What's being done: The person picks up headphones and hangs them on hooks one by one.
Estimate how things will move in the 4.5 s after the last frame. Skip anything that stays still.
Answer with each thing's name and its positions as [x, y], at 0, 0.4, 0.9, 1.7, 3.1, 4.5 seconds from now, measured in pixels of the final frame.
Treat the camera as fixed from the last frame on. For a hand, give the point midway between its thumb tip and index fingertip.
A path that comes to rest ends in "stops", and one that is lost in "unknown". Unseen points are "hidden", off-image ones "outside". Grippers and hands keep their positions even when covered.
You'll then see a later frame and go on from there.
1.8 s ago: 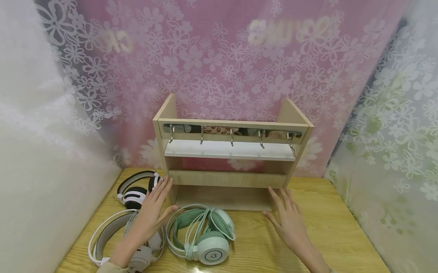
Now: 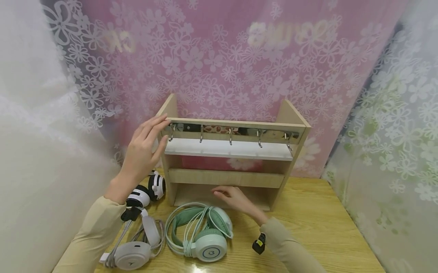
mint green headphones: [200, 231] [200, 231] [200, 231] [203, 234] [209, 237] [222, 237]
right hand: [217, 192] [212, 197] [211, 203] [214, 205] [216, 207] [231, 202]

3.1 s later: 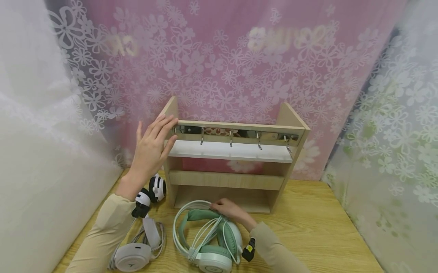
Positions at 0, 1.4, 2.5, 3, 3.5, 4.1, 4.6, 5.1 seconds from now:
mint green headphones: [209, 238] [222, 239] [225, 228] [226, 227] [228, 225] [231, 224] [238, 219] [244, 215]
right hand: [217, 209] [231, 203] [242, 196] [245, 196] [248, 194] [253, 194] [263, 190] [270, 186]

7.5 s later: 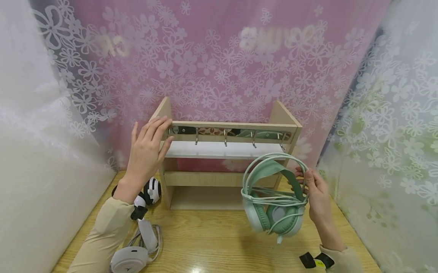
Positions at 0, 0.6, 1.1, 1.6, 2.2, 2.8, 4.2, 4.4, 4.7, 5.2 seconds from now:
mint green headphones: [275, 197] [278, 191] [278, 189] [277, 185] [278, 182] stops
right hand: [304, 169] [309, 164] [309, 164] [307, 163] [308, 160] [308, 161] [311, 160] [312, 160] [314, 160] [323, 156]

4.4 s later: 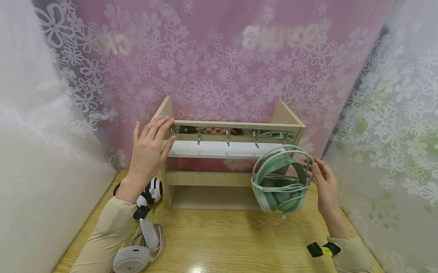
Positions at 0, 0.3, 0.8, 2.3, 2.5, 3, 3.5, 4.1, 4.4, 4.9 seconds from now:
right hand: [315, 160] [317, 161] [326, 156] [291, 132] [290, 130] stops

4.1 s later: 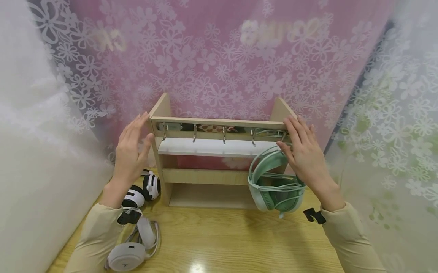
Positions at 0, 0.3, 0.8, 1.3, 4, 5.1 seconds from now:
white headphones with gray cable: [130, 240] [130, 240] [130, 240] [130, 240] [123, 237] [136, 230]
left hand: [156, 125] [142, 131] [113, 154] [82, 178] [89, 238] [109, 211]

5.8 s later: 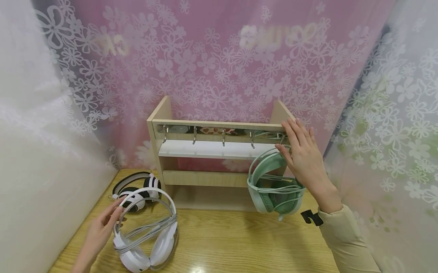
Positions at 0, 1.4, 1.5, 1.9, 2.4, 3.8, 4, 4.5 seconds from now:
white headphones with gray cable: [146, 231] [155, 230] [155, 230] [158, 228] [167, 217] [192, 206] [195, 202] [204, 195]
left hand: [129, 201] [143, 204] [143, 204] [146, 201] [151, 191] [174, 178] [177, 175] [185, 165]

